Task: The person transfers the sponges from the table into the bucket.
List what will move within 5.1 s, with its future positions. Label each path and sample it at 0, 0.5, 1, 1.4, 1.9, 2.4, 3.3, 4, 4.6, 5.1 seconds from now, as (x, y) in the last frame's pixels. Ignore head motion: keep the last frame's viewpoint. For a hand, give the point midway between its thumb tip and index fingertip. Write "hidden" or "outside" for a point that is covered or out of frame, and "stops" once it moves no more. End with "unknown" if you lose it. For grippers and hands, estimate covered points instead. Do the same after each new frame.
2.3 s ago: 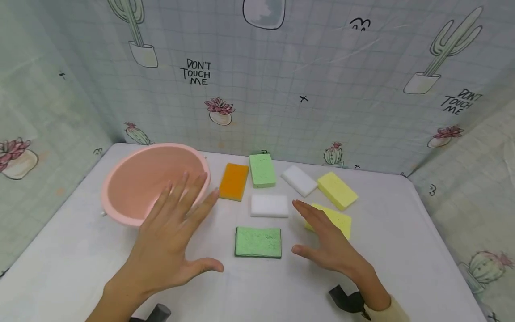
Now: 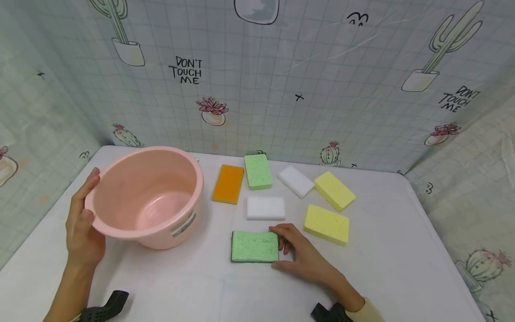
green sponge with dark scouring pad: (255, 247) (256, 245) (253, 225) (235, 200) (198, 185) (155, 185) (140, 195) (139, 194) (165, 213) (165, 213)
right hand: (270, 248) (271, 247) (269, 229) (254, 205) (221, 188) (178, 184) (158, 193) (152, 190) (155, 189) (197, 171)

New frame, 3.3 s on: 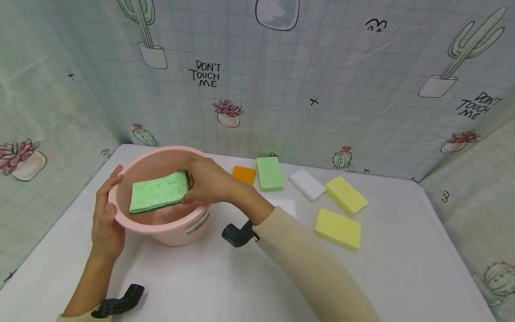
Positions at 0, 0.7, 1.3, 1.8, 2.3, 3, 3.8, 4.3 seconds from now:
green sponge with dark scouring pad: (160, 192) (158, 191) (179, 211) stops
orange sponge: (244, 176) (244, 176) (244, 176) (244, 176) (244, 176) (244, 176) (231, 181) (234, 194)
right hand: (177, 190) (171, 188) (174, 187) (214, 171) (236, 183) (232, 191) (232, 187) (241, 201)

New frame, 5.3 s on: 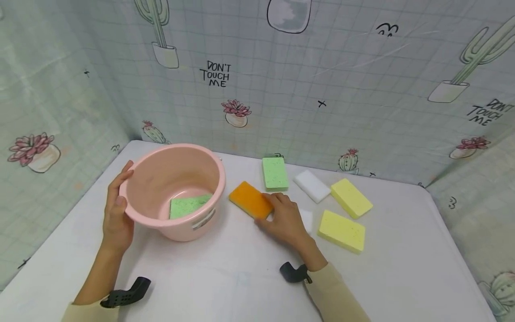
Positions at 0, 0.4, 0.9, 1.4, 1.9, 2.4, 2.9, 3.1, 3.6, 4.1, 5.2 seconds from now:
orange sponge: (251, 200) (253, 186) (254, 166) (207, 167) (178, 181) (172, 190) (170, 193) stops
right hand: (258, 208) (262, 197) (267, 175) (227, 169) (194, 178) (185, 185) (176, 186) (178, 183) (177, 187) stops

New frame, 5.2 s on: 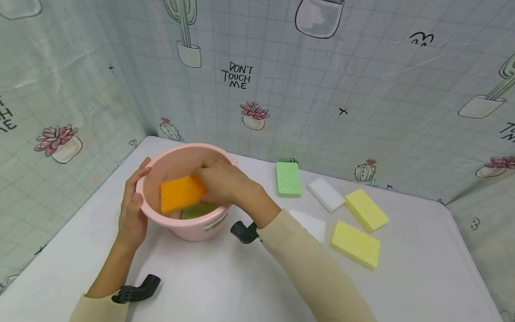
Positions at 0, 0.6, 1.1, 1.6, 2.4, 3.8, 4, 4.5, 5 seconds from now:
orange sponge: (185, 194) (200, 207) stops
light green sponge: (288, 179) (288, 179) (288, 179) (288, 179) (288, 179) (299, 181) (298, 181) (296, 178) (302, 166)
right hand: (193, 188) (196, 182) (237, 173) (274, 180) (288, 183) (291, 189) (292, 188) (291, 184) (296, 171)

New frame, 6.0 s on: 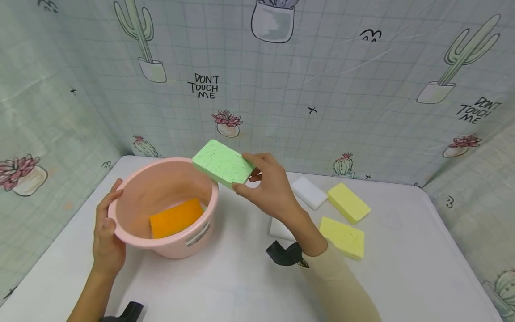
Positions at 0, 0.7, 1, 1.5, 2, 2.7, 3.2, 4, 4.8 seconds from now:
light green sponge: (224, 164) (183, 182) (169, 193) (162, 208) (160, 212) (159, 213) (175, 223) stops
right hand: (238, 171) (200, 183) (186, 190) (178, 199) (175, 200) (171, 203) (180, 199) (223, 195) (282, 221)

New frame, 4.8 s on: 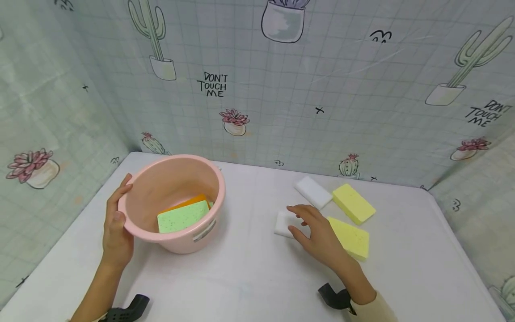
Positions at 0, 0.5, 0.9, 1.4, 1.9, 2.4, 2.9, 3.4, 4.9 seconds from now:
yellow sponge: (350, 238) (350, 238) (350, 238) (350, 238) (346, 237) (345, 237) (338, 232) (326, 222) (272, 198)
right hand: (288, 220) (327, 230) (350, 238) (358, 240) (357, 242) (357, 242) (352, 237) (341, 226) (293, 198)

